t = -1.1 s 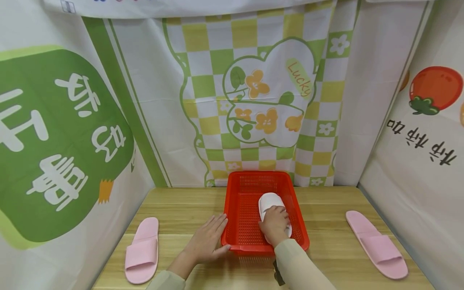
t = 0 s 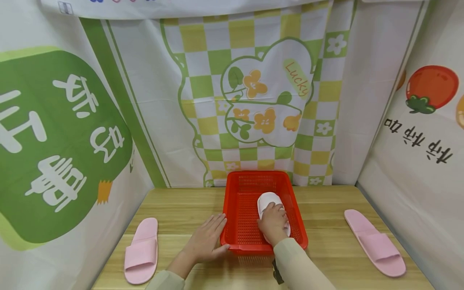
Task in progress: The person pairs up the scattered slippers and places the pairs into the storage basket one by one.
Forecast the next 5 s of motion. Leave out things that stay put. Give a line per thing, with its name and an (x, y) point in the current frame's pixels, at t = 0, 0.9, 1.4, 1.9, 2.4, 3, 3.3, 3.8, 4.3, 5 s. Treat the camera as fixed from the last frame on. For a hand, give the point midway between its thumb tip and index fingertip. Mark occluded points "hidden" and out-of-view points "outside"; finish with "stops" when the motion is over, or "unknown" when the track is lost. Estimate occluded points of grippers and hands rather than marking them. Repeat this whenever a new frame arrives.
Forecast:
right hand: (259, 211) (258, 198) (262, 198) (272, 202) (292, 201) (323, 207) (337, 211) (354, 220) (362, 224) (363, 228)

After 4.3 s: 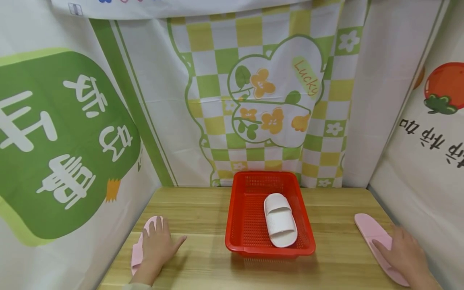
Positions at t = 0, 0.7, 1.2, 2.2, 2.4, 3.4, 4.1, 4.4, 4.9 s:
pink slipper: (147, 247) (147, 247) (148, 247) (150, 244) (150, 245) (150, 244) (153, 238) (158, 232) (161, 227)
pink slipper: (384, 248) (384, 248) (383, 247) (382, 244) (382, 244) (383, 244) (381, 240) (379, 237) (380, 233)
left hand: (171, 225) (147, 239) (147, 244) (145, 246) (145, 246) (143, 247) (146, 241) (150, 235) (153, 229)
right hand: (373, 230) (375, 233) (371, 236) (371, 240) (370, 241) (373, 244) (371, 240) (371, 238) (373, 235)

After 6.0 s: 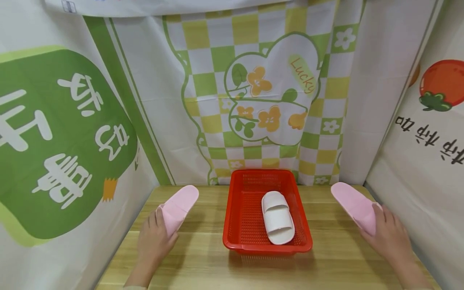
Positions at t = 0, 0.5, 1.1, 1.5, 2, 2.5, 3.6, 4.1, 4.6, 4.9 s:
pink slipper: (174, 213) (181, 208) (186, 203) (191, 201) (202, 198) (214, 197) (236, 201) (242, 202) (246, 204) (246, 207)
pink slipper: (360, 211) (356, 206) (349, 200) (344, 197) (332, 194) (326, 195) (305, 198) (297, 201) (292, 203) (288, 205)
left hand: (163, 217) (169, 212) (174, 206) (178, 203) (188, 200) (197, 201) (217, 203) (223, 204) (228, 206) (231, 207)
right hand: (356, 214) (354, 210) (348, 205) (343, 202) (333, 200) (328, 200) (309, 204) (301, 206) (296, 208) (293, 210)

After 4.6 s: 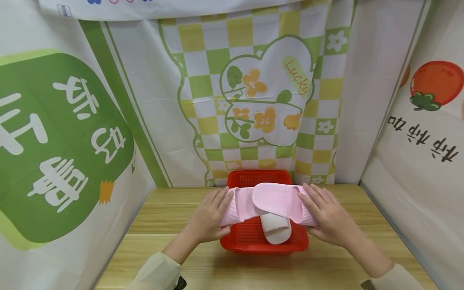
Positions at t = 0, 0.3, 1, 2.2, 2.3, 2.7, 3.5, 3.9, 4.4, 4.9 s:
pink slipper: (242, 205) (243, 207) (246, 211) (250, 214) (250, 214) (251, 216) (252, 218) stops
pink slipper: (288, 202) (284, 205) (278, 210) (274, 214) (274, 214) (273, 216) (271, 218) stops
left hand: (225, 206) (228, 207) (232, 212) (238, 214) (239, 215) (240, 216) (241, 218) stops
right hand: (292, 207) (289, 209) (286, 216) (275, 218) (274, 219) (272, 220) (267, 222) (264, 222) stops

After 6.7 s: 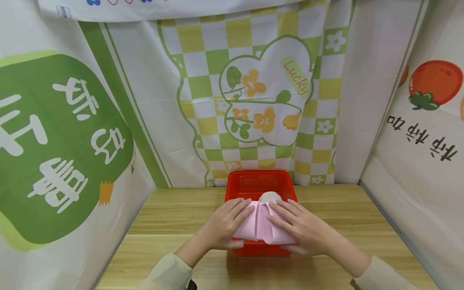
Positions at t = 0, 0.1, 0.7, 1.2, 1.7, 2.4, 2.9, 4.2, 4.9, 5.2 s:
pink slipper: (254, 221) (254, 221) (254, 223) (253, 223) (252, 222) (251, 221) (251, 218) (256, 203) (256, 193) (256, 192)
pink slipper: (272, 223) (272, 224) (272, 226) (272, 227) (270, 227) (270, 225) (271, 223) (272, 210) (270, 202) (269, 202)
left hand: (243, 221) (243, 221) (244, 222) (243, 222) (242, 222) (241, 220) (240, 218) (230, 219) (226, 224) (224, 226)
right hand: (267, 229) (267, 230) (267, 233) (266, 234) (264, 233) (264, 231) (264, 229) (272, 216) (269, 208) (267, 207)

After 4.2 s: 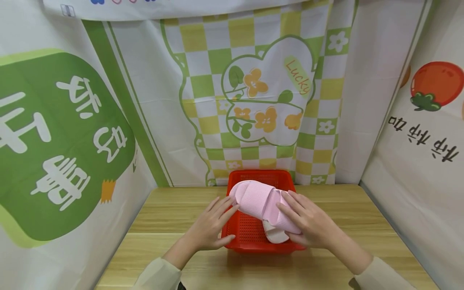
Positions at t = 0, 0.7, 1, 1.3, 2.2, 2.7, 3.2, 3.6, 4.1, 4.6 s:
pink slipper: (257, 202) (258, 192) (257, 191) (256, 191) (257, 185) (255, 183) (255, 183) (255, 185) (255, 186) (254, 189)
pink slipper: (273, 209) (271, 202) (270, 201) (269, 201) (268, 196) (264, 195) (261, 195) (259, 198) (259, 199) (256, 201)
left hand: (231, 218) (227, 223) (225, 225) stops
right hand: (273, 215) (270, 207) (268, 206) (267, 206) (263, 199) (258, 197) (254, 196) (253, 197) (251, 197) (248, 198)

